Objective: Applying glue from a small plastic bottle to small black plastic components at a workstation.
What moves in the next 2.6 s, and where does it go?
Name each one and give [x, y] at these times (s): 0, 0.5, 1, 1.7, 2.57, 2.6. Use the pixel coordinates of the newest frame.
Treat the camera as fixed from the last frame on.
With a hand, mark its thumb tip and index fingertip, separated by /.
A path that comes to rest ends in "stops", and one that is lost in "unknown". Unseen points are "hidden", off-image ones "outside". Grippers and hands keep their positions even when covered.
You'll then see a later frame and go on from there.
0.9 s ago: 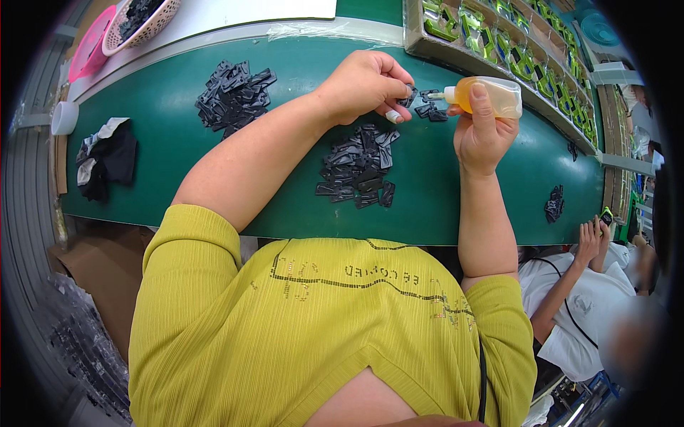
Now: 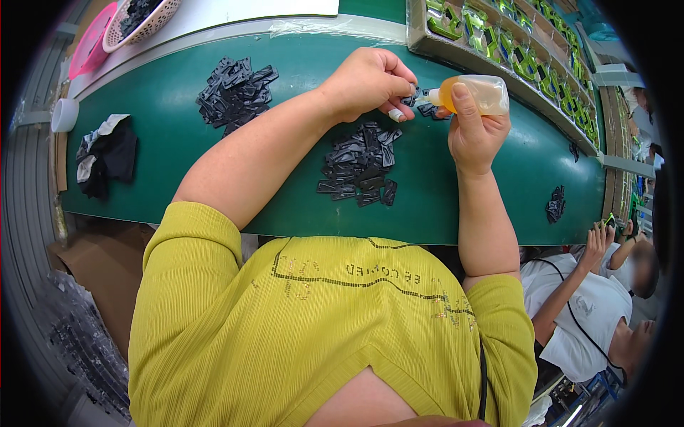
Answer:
small plastic bottle of amber glue: [470, 95] [504, 89] [497, 92] [495, 91] hidden hidden
right hand: [460, 89]/[459, 82] [506, 86]/[502, 81] [499, 88]/[494, 86] [500, 86]/[491, 84] unknown

